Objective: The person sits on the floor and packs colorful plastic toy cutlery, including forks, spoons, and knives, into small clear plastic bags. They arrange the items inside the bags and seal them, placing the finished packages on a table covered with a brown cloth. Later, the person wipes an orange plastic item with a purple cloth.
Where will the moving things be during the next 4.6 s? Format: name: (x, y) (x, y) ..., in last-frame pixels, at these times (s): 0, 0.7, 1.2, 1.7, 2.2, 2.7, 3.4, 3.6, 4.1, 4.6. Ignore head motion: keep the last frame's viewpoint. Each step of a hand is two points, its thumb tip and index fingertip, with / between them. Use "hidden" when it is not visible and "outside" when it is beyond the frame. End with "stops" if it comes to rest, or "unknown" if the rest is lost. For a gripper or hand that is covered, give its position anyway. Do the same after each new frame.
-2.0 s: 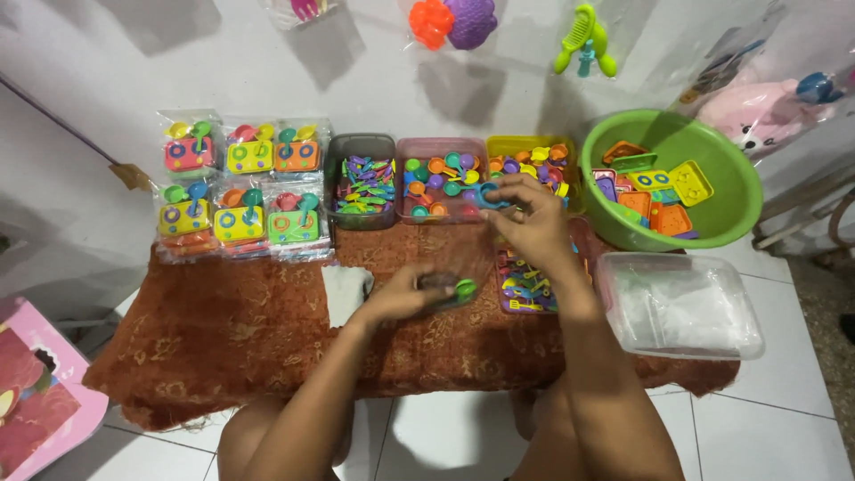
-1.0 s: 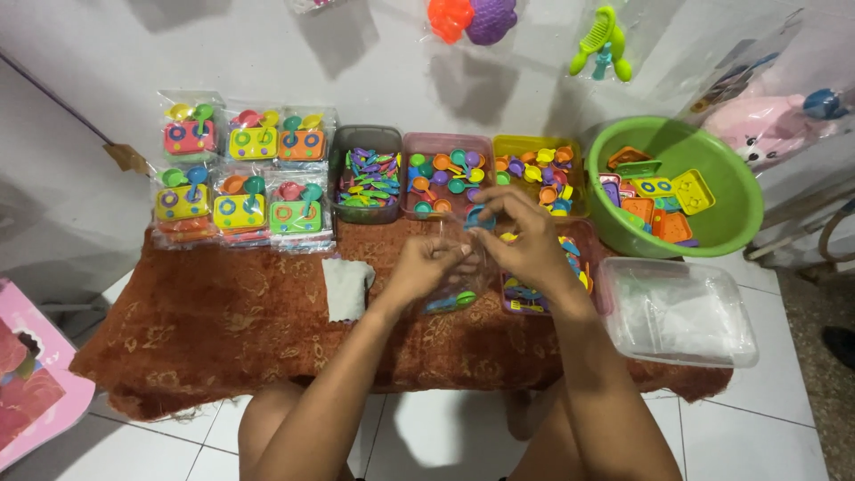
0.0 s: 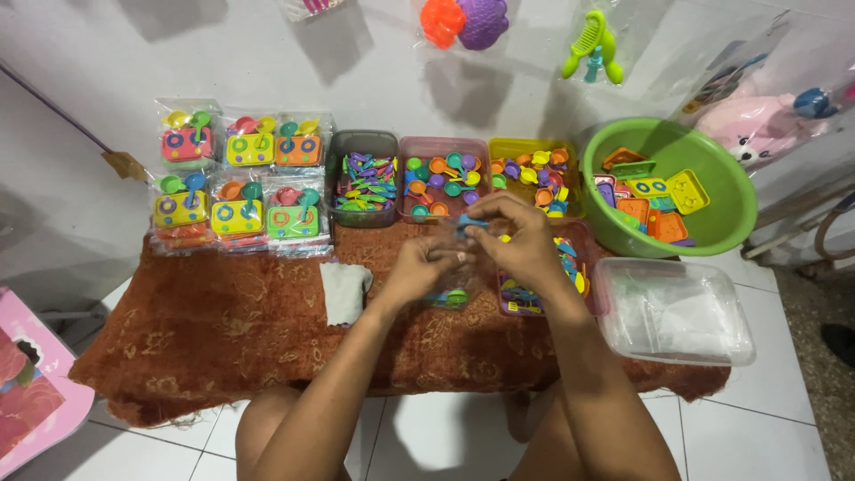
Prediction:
clear bag with blue toy stove and green pan: (450, 281) (451, 279) (450, 278) (452, 276) (452, 268) (448, 245) (463, 247) (465, 248) (468, 248) (474, 253)
small blue toy pot: (469, 226) (460, 239) (469, 231) (460, 239) (456, 234) (434, 212) (461, 219) (465, 224) (468, 227) (475, 229)
left hand: (466, 257)/(463, 252) (459, 260)/(453, 246) (459, 261)/(456, 247) (458, 262)/(454, 242) (462, 248)/(452, 227) (447, 237)/(424, 181) (451, 271)/(454, 237) (451, 272)/(455, 242) (456, 265)/(461, 239) (462, 263)/(464, 255)
right hand: (469, 233)/(468, 219) (468, 240)/(462, 225) (470, 235)/(468, 216) (469, 241)/(466, 226) (461, 235)/(483, 177) (464, 235)/(461, 224) (478, 209)/(472, 188) (479, 207)/(472, 190) (476, 208)/(476, 195) (479, 204)/(482, 197)

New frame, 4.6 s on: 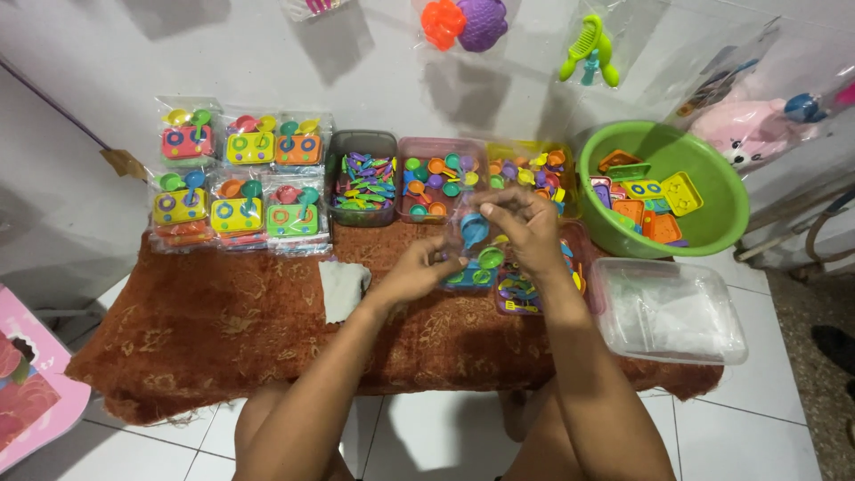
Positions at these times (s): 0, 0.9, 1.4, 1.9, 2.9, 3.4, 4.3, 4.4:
clear bag with blue toy stove and green pan: (473, 254) (476, 256) (474, 256) (472, 257) (468, 254) (452, 233) (449, 238) (448, 240)
small blue toy pot: (474, 230) (472, 242) (469, 246) (470, 254) (461, 248) (448, 228) (441, 231) (438, 233)
left hand: (462, 264)/(464, 256) (459, 262)/(464, 247) (463, 266)/(471, 245) (464, 272)/(468, 247) (462, 268)/(463, 250) (449, 235)/(446, 219) (437, 219)/(437, 213) (430, 216)/(434, 215)
right hand: (479, 205)/(481, 199) (474, 225)/(479, 214) (469, 226)/(478, 209) (465, 235)/(475, 212) (461, 226)/(462, 206) (450, 252)/(458, 189) (457, 249)/(456, 204) (457, 252)/(454, 209)

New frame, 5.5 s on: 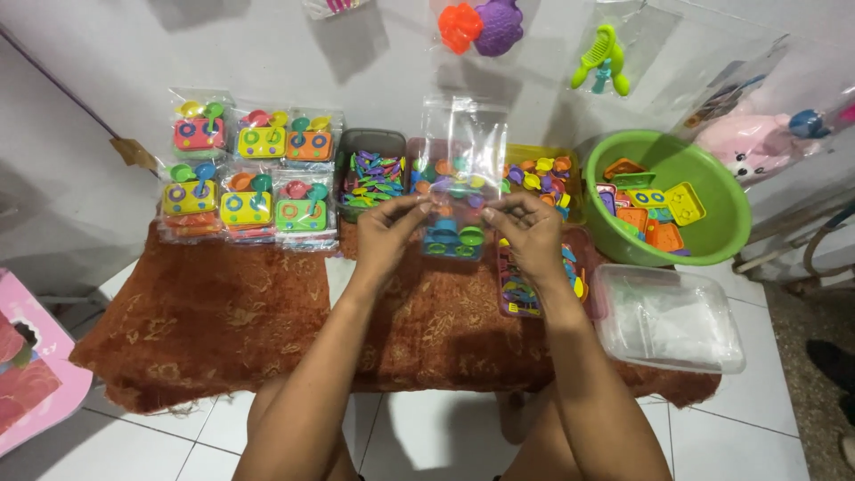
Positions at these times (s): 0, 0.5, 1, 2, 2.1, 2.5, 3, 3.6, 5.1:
clear bag with blue toy stove and green pan: (456, 220) (456, 227) (456, 234) (457, 216) (456, 208) (370, 164) (187, 122) (252, 170) (209, 173)
small blue toy pot: (445, 230) (447, 231) (447, 232) (444, 210) (441, 205) (349, 153) (163, 100) (246, 152) (202, 152)
purple and white cloth: (339, 278) (339, 278) (339, 278) (339, 278) (339, 278) (339, 278) (339, 278) (339, 278) (385, 226)
left hand: (430, 208)/(426, 199) (427, 212)/(433, 197) (432, 219)/(430, 210) (438, 229)/(429, 204) (445, 236)/(427, 198) (345, 190)/(324, 169) (147, 123)/(131, 100) (220, 154)/(215, 144) (335, 216)/(351, 212)
right hand: (483, 213)/(490, 201) (489, 207)/(499, 196) (478, 222)/(486, 208) (473, 233)/(487, 182) (465, 229)/(483, 180) (474, 214)/(488, 172) (470, 224)/(479, 189) (457, 249)/(462, 203) (616, 288)/(629, 288)

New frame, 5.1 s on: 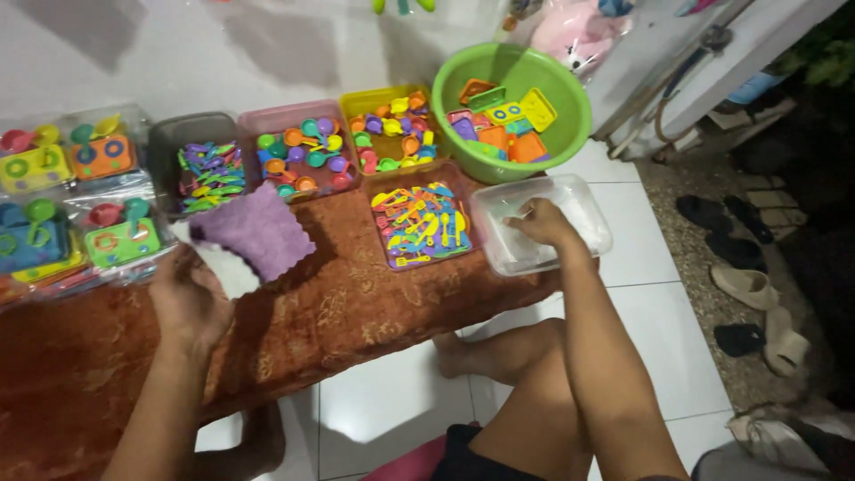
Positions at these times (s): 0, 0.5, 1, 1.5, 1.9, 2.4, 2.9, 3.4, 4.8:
purple and white cloth: (250, 237) (259, 264) (257, 281) (258, 258) (272, 257) (289, 293) (261, 397) (287, 444) (297, 464)
orange toy stove: (528, 148) (528, 148) (528, 148) (526, 143) (500, 118) (308, 259) (228, 476) (282, 435) (316, 442)
left hand: (179, 245)/(199, 235) (212, 259)/(220, 257) (234, 259)/(242, 265) (218, 244)/(222, 237) (235, 257)/(250, 247) (242, 287)/(272, 261) (228, 437)/(244, 406) (253, 443)/(282, 405) (266, 444)/(302, 437)
right hand: (509, 222)/(522, 216) (541, 198)/(540, 210) (545, 196)/(558, 188) (525, 129)/(529, 118) (516, 103)/(518, 105) (341, 232)/(339, 222) outside/(243, 445) (285, 438)/(298, 381) (310, 448)/(322, 402)

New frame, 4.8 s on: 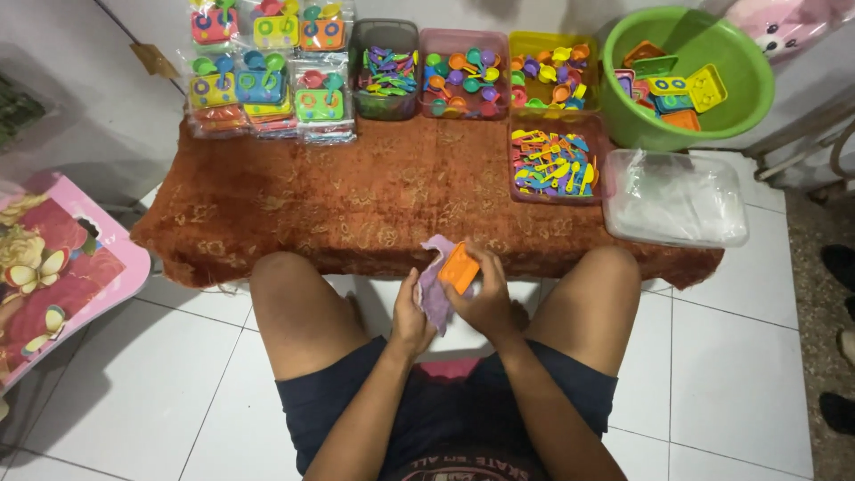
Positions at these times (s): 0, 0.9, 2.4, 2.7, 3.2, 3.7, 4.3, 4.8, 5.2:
purple and white cloth: (433, 286) (450, 282) (449, 272) (448, 278) (482, 265) (451, 277) (460, 266) stops
orange toy stove: (460, 269) (448, 277) (449, 288) (446, 286) (441, 252) (428, 255) (444, 269) (449, 279) (441, 267)
left hand: (414, 263)/(440, 269) (444, 277)/(439, 260) (446, 275)/(439, 267) (445, 281)/(436, 261) (425, 257)/(424, 270) (425, 264)/(428, 246) (447, 273)/(444, 255) (437, 271)/(439, 258) (435, 270)/(442, 259)
right hand: (439, 283)/(463, 249) (478, 264)/(448, 263) (455, 275)/(437, 287) (432, 286)/(428, 294) (459, 288)/(476, 264) (438, 288)/(431, 261) (456, 271)/(472, 245) (467, 261)/(461, 243) (454, 270)/(467, 250)

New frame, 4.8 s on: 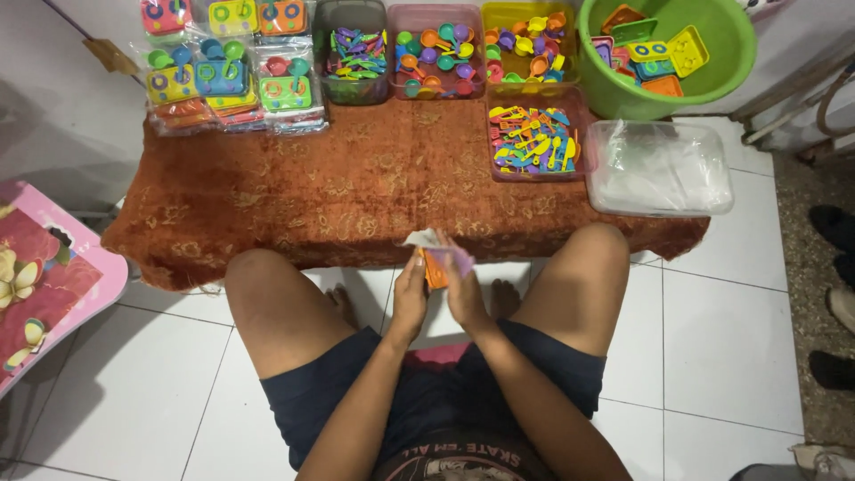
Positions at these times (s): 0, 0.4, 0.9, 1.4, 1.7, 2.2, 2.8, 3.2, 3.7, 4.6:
purple and white cloth: (446, 251) (442, 251) (451, 255) (439, 259) (454, 251) (459, 250) (461, 260) (433, 253) (435, 261) (434, 265)
orange toy stove: (433, 269) (425, 257) (426, 263) (416, 252) (419, 253) (414, 249) (409, 249) (412, 253) (408, 249) (411, 238)
left hand: (419, 262)/(422, 248) (417, 261)/(425, 248) (413, 262)/(424, 253) (407, 259)/(425, 264) (410, 254)/(396, 237) (400, 255)/(394, 239) (395, 253)/(393, 234) (406, 261)/(413, 247) (401, 259)/(409, 244) (410, 247)/(397, 222)
right hand: (446, 251)/(441, 232) (435, 260)/(449, 238) (442, 249)/(433, 238) (433, 268)/(446, 239) (449, 252)/(461, 268) (461, 272)/(469, 249) (468, 242)/(463, 242) (427, 268)/(438, 243) (434, 259)/(440, 248) (417, 284)/(433, 248)

